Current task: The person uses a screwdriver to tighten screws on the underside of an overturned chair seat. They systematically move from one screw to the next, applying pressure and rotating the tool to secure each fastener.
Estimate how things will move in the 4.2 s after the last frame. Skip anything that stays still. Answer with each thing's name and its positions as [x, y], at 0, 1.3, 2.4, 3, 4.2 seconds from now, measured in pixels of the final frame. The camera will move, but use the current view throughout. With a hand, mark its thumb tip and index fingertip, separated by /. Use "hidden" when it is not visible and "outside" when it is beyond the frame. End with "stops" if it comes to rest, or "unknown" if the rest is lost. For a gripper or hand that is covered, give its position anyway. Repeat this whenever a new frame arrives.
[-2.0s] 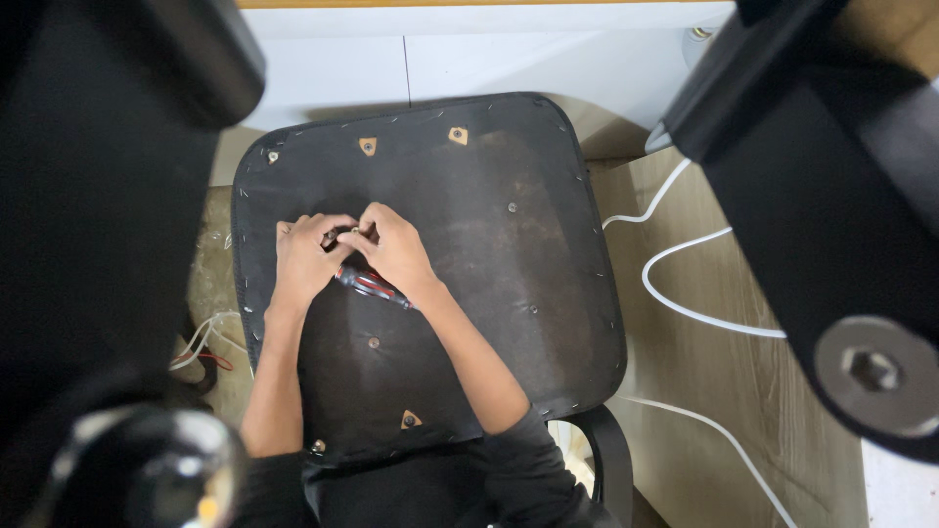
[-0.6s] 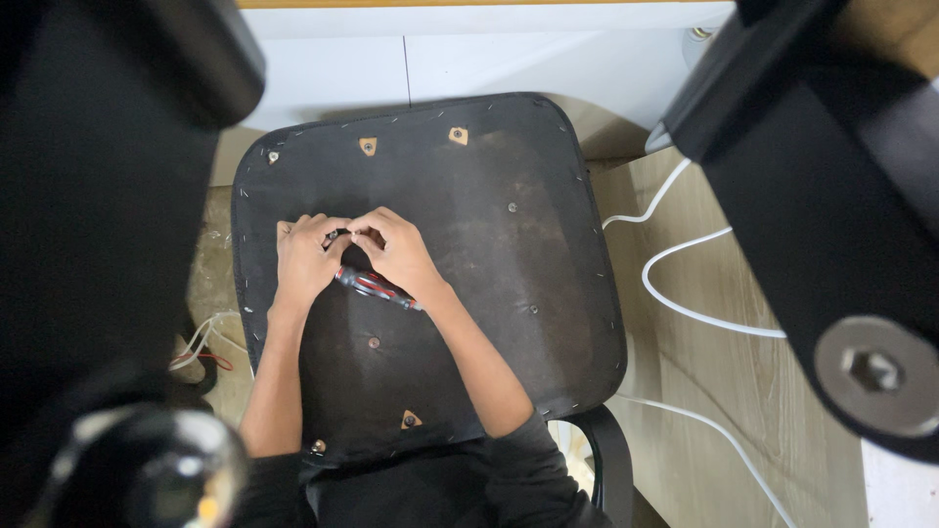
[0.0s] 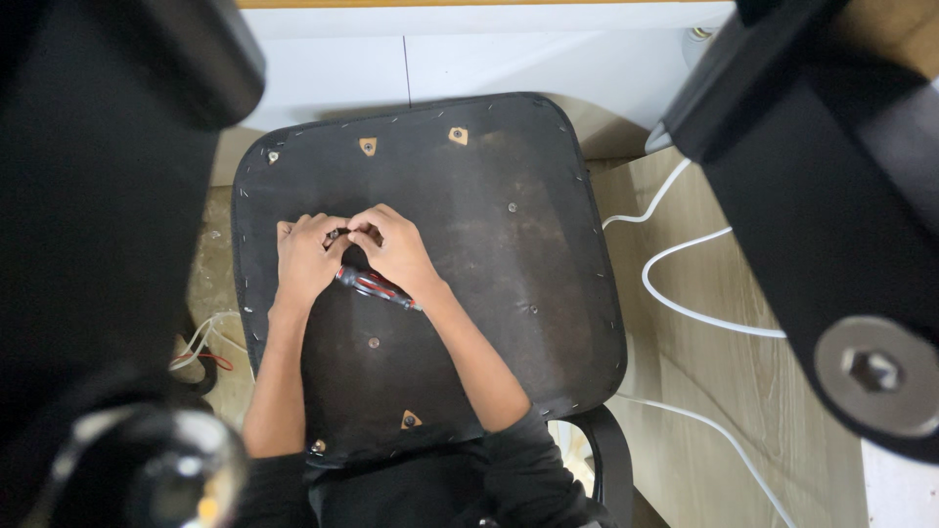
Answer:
left hand: [352, 236]/[351, 228] [351, 238]/[351, 229] [342, 227]/[339, 220] [334, 225]/[331, 213] [320, 220]/[330, 211]

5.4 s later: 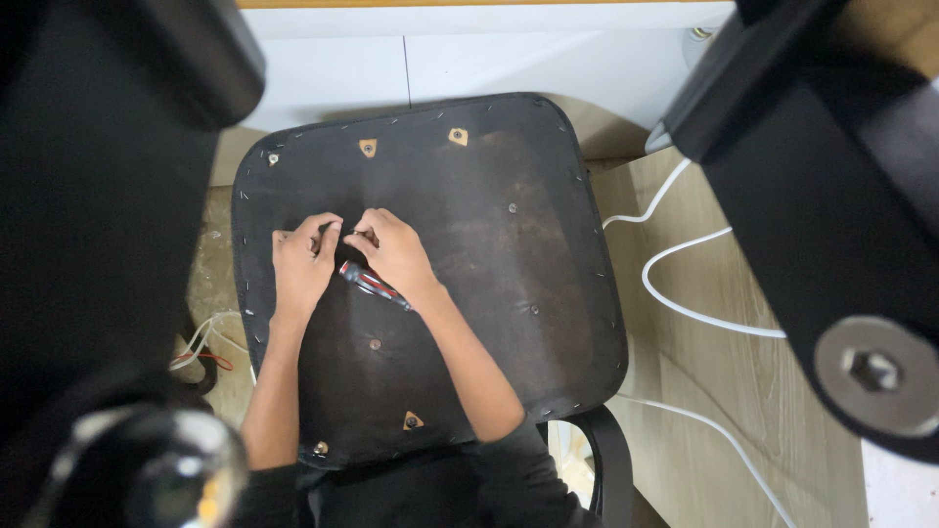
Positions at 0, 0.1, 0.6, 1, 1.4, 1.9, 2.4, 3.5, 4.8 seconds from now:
red and black screwdriver: [379, 287] [379, 287] [373, 288] [380, 286] [382, 182] [363, 182] [321, 200] [345, 200] [313, 203]
left hand: [336, 227]/[336, 223] [333, 225]/[333, 221] [325, 222]/[325, 218] [328, 226]/[328, 221] [325, 226]/[329, 215] [355, 240]/[349, 226] [350, 238]/[349, 229] stops
right hand: [346, 239]/[360, 233] [345, 240]/[362, 232] [356, 277]/[377, 256] [399, 312]/[406, 294] [372, 225]/[367, 206] [359, 208]/[352, 192] [340, 223]/[344, 216] [346, 224]/[355, 218] [341, 227]/[344, 218]

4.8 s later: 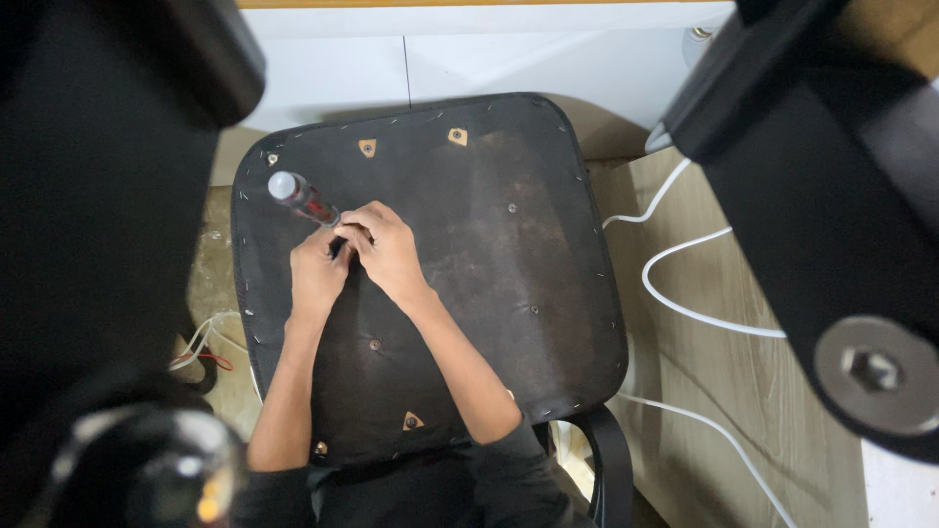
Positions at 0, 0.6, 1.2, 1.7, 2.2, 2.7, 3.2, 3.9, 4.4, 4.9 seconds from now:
red and black screwdriver: [311, 205] [340, 205] [329, 202] [318, 201] [334, 194] [315, 199] [326, 198] [338, 197] [326, 197] [335, 202]

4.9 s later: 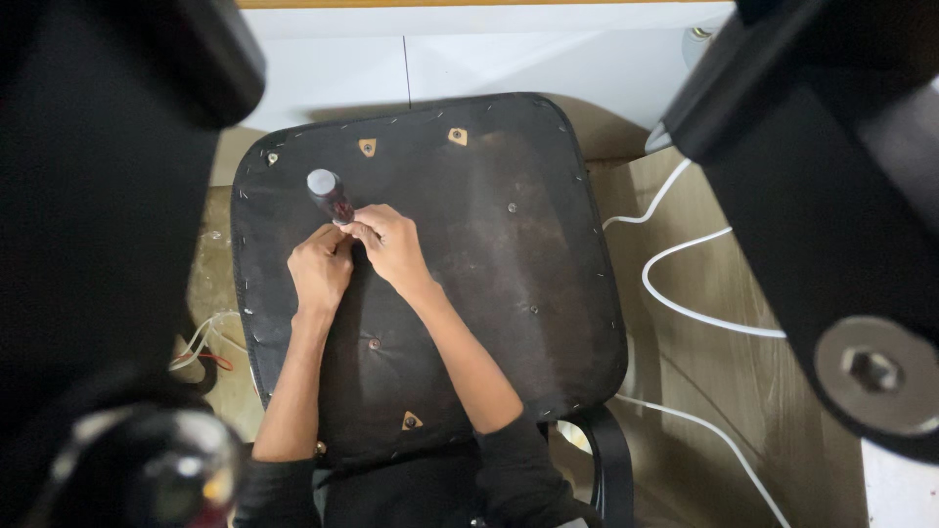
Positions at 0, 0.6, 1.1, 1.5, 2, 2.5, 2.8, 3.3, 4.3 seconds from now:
red and black screwdriver: [335, 202] [326, 201] [331, 201] [332, 199] [331, 200] [321, 205] [324, 194] [497, 168] [520, 182]
black chair seat: [430, 276] [430, 276] [430, 276] [430, 276] [430, 276] [430, 276] [430, 276] [430, 276] [384, 296]
left hand: [344, 234]/[349, 230] [347, 234]/[344, 233] [344, 234]/[347, 232] [342, 235]/[346, 233] [340, 236]/[347, 225] [337, 236]/[337, 235] [342, 240]/[342, 236] [298, 217]/[300, 211] [230, 248]/[223, 254]
right hand: [346, 224]/[345, 217] [342, 226]/[342, 215] [345, 226]/[345, 219] [345, 226]/[346, 217] [337, 229]/[344, 194] [331, 226]/[337, 200] [328, 221]/[346, 198] [487, 194]/[501, 188] [515, 205]/[530, 204]

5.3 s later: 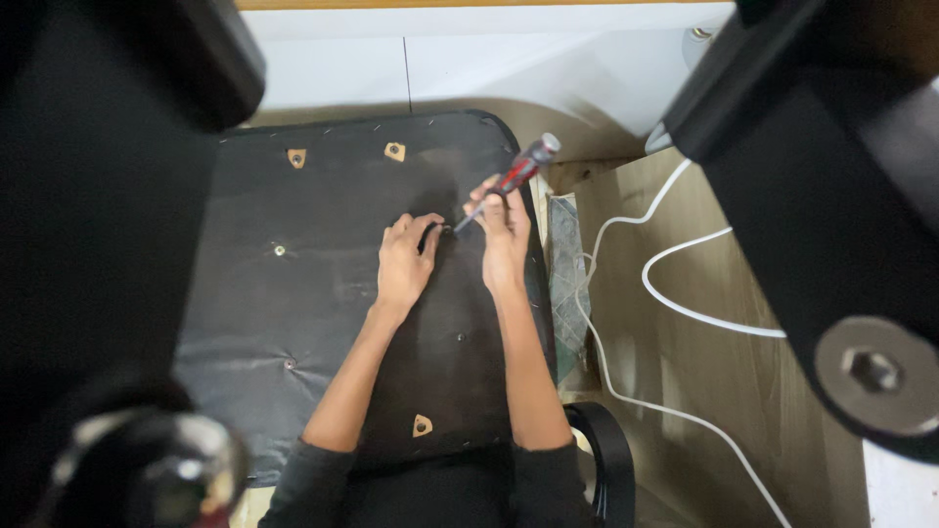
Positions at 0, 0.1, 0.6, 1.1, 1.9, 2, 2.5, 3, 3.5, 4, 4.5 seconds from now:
red and black screwdriver: [514, 177] [497, 168] [478, 170] [464, 181] [460, 184] [459, 184] [456, 185] [453, 190] [431, 180] [441, 178] [442, 178]
right hand: [493, 196]/[486, 188] [482, 191]/[475, 184] [458, 190]/[453, 182] [451, 197]/[447, 184] [456, 202]/[443, 177] [456, 205]/[442, 179] [450, 201]/[444, 185] [441, 197]/[436, 192] [434, 193]/[432, 175] [431, 197]/[435, 178] [435, 203]/[449, 172]

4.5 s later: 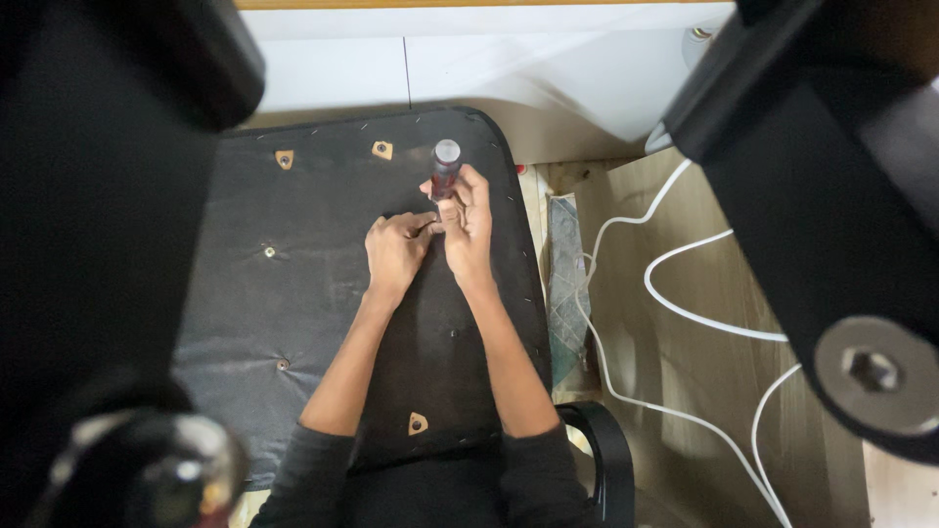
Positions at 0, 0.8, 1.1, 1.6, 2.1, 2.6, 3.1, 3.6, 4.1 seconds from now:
red and black screwdriver: [443, 177] [437, 175] [422, 176] [435, 174] [429, 176] [431, 175] [430, 172] [435, 173] [441, 166]
left hand: [430, 228]/[431, 219] [433, 229]/[427, 225] [424, 226]/[419, 231] stops
right hand: [436, 203]/[450, 172] [441, 201]/[438, 179] [424, 202]/[428, 180] [431, 205]/[439, 178] [429, 203]/[439, 178] [432, 202]/[433, 178] [430, 205]/[440, 178] [433, 203]/[443, 177] [435, 200]/[445, 169]

